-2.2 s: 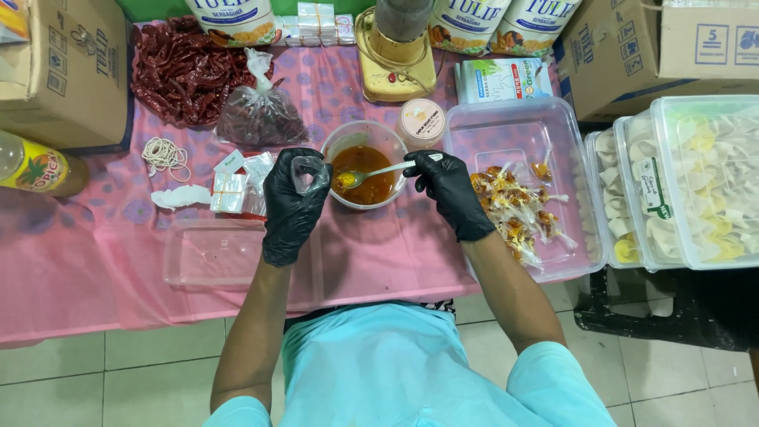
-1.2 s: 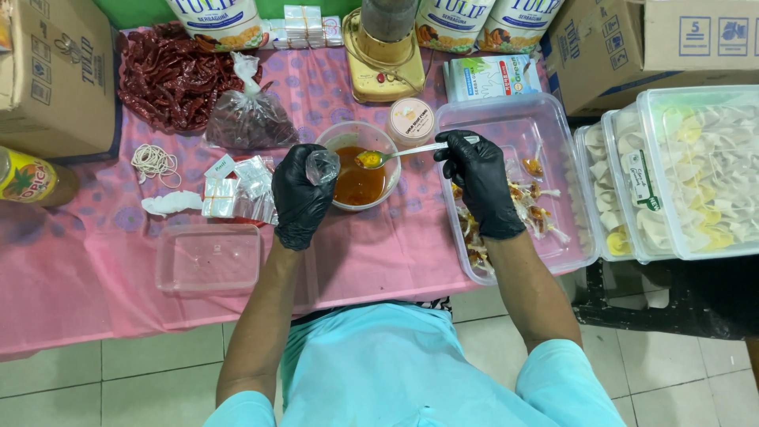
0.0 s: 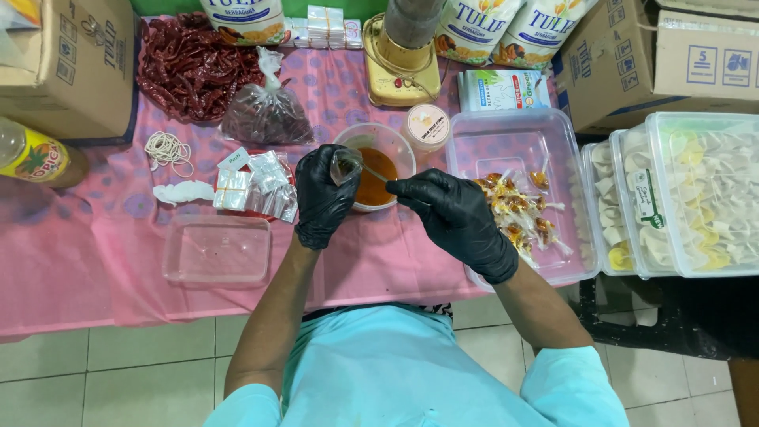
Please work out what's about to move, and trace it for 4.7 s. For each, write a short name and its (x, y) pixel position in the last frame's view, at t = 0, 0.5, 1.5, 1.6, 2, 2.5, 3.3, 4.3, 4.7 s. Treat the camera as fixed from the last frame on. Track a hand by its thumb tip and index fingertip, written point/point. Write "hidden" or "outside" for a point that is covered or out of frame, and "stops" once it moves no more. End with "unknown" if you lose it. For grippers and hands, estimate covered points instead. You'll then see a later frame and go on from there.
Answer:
metal spoon: (382, 178) (392, 184) (387, 175) (386, 173) (376, 177) (389, 176) (414, 164) (421, 148) (395, 160)
small clear plastic bag: (345, 166) (348, 166) (334, 171) (336, 171) (340, 170) (323, 167) (325, 168) (344, 171) (348, 170)
left hand: (364, 162)/(351, 151) (364, 164)/(354, 153) (351, 162)/(341, 154) (352, 164)/(341, 154) (358, 162)/(346, 151) (341, 159)/(332, 153) (344, 161)/(333, 152) (360, 163)/(350, 156) (364, 167)/(354, 156)
right hand: (403, 195)/(393, 183) (417, 197)/(409, 186) (387, 163)/(386, 163) (385, 159)/(382, 161) (374, 167)/(372, 171) (420, 164)/(409, 167) (453, 154)/(440, 153) (465, 131)/(452, 132) (417, 147)/(408, 151)

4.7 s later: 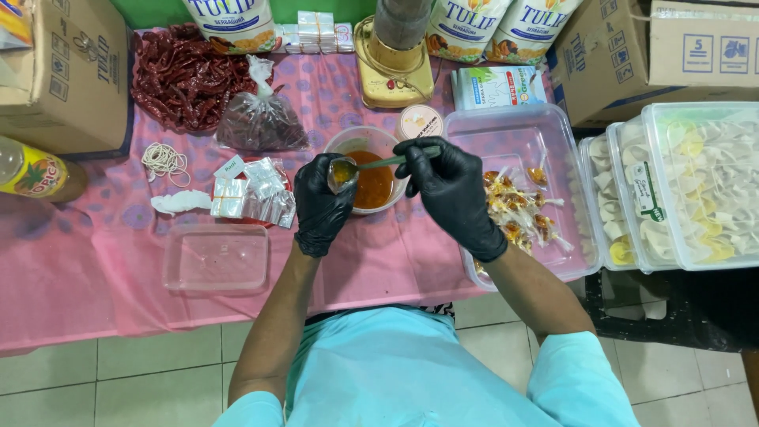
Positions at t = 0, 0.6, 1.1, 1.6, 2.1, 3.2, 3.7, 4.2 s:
metal spoon: (385, 163) (367, 193) (387, 176) (407, 167) (386, 181) (403, 169) (414, 164) (419, 154)
small clear plastic bag: (342, 174) (337, 173) (334, 171) (297, 155) (309, 163) (310, 173) (312, 175) (334, 177)
left hand: (357, 170)/(347, 160) (352, 172)/(343, 158) (351, 167)/(343, 159) (320, 150)/(320, 141) (334, 165)/(336, 155) (334, 168)/(325, 155) (337, 166)/(329, 158) (349, 174)/(340, 163)
right hand: (407, 149)/(398, 153) (388, 212)/(379, 196) (416, 178)/(408, 167) (440, 159)/(431, 157) (388, 169)/(388, 167) (441, 157)/(431, 157) (457, 153)/(446, 151) (465, 140)/(453, 139)

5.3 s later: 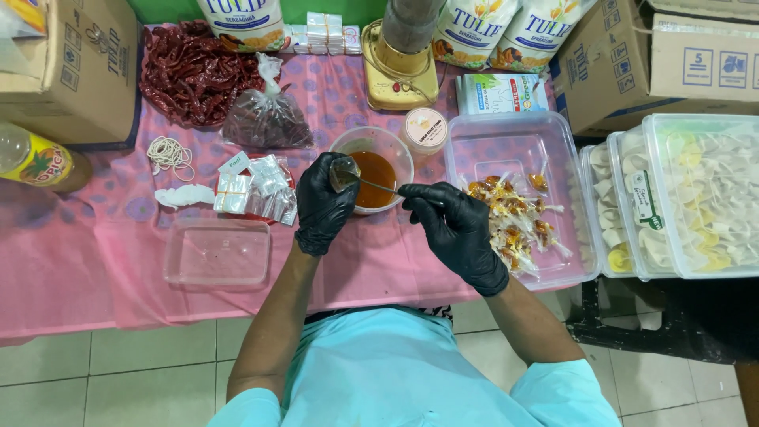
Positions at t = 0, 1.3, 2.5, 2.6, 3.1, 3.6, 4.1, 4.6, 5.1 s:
metal spoon: (385, 189) hidden hidden hidden hidden hidden hidden hidden (402, 182)
small clear plastic bag: (343, 174) (368, 200) (373, 205) (370, 200) (367, 186) (377, 181) (378, 183) (376, 177) (369, 179)
left hand: (357, 172)/(349, 163) (385, 197)/(372, 163) (370, 201)/(371, 198) (365, 194)/(365, 193) (366, 180)/(365, 177) (367, 183)/(365, 177) (365, 184)/(362, 182) (361, 179)/(356, 178) (368, 185)/(360, 181)
right hand: (415, 199)/(407, 189) (369, 186)/(367, 177) (372, 176)/(367, 174) (378, 165)/(373, 161) (378, 184)/(378, 168) (355, 203)/(359, 137) (361, 194)/(361, 160) (371, 182)/(370, 170) (393, 160)/(390, 146)

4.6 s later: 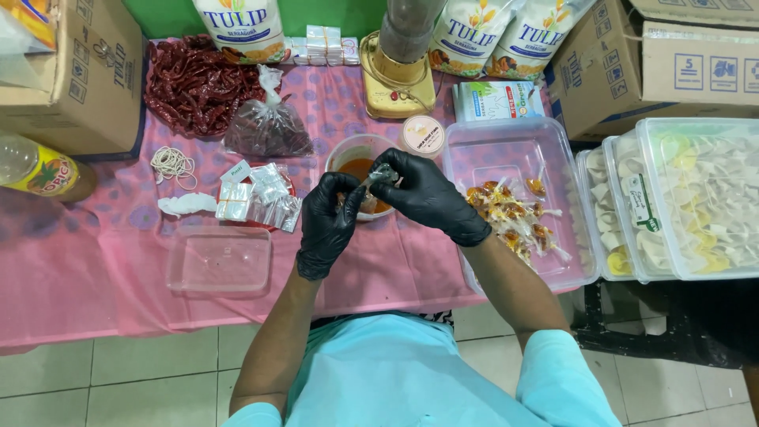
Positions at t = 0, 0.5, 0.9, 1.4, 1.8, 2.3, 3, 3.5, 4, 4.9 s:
small clear plastic bag: (375, 181) (368, 184) (370, 185) (363, 175) (359, 174) (359, 173) (356, 171) (358, 177) (359, 169) (359, 171)
left hand: (360, 183)/(356, 183) (367, 190)/(360, 186) (368, 187)/(363, 184) (361, 179)/(356, 181) (381, 179)/(371, 171) (373, 182)/(366, 177) (365, 182)/(355, 177) (378, 184)/(369, 179) (380, 170)/(379, 167) (370, 171)/(368, 162)
right hand: (370, 186)/(370, 174) (391, 165)/(388, 151) (368, 178)/(372, 170) (384, 129)/(384, 119) (363, 176)/(365, 168) (372, 170)/(374, 161) (380, 153)/(375, 139) (367, 167)/(366, 157) (362, 146)/(363, 148) (362, 154)/(364, 154)

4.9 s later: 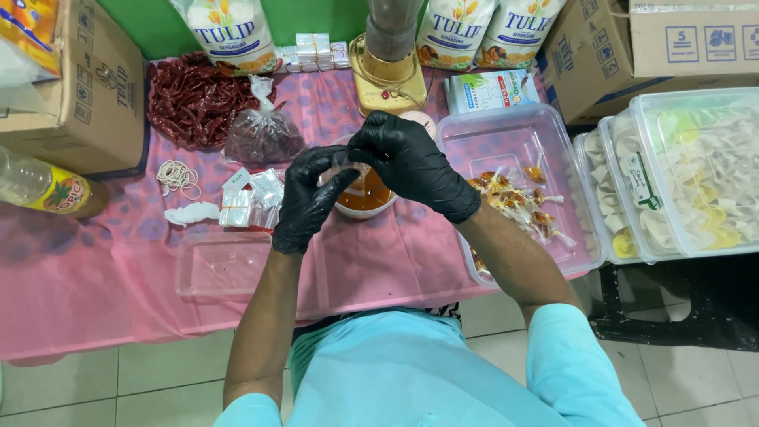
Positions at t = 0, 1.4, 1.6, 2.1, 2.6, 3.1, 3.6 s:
small clear plastic bag: (347, 168) (350, 175) (356, 174) (350, 188) (356, 169) (340, 167) (349, 174)
left hand: (360, 168)/(357, 159) (350, 162)/(358, 155) (341, 164)/(348, 162) (354, 173)/(362, 184) (358, 179)/(359, 177) (335, 184)/(343, 178) (350, 178)/(348, 184)
right hand: (348, 151)/(350, 151) (354, 144)/(352, 143) (348, 145)/(347, 142) (349, 186)/(336, 166) (355, 141)/(356, 139) (360, 150)/(348, 109) (380, 161)/(360, 159)

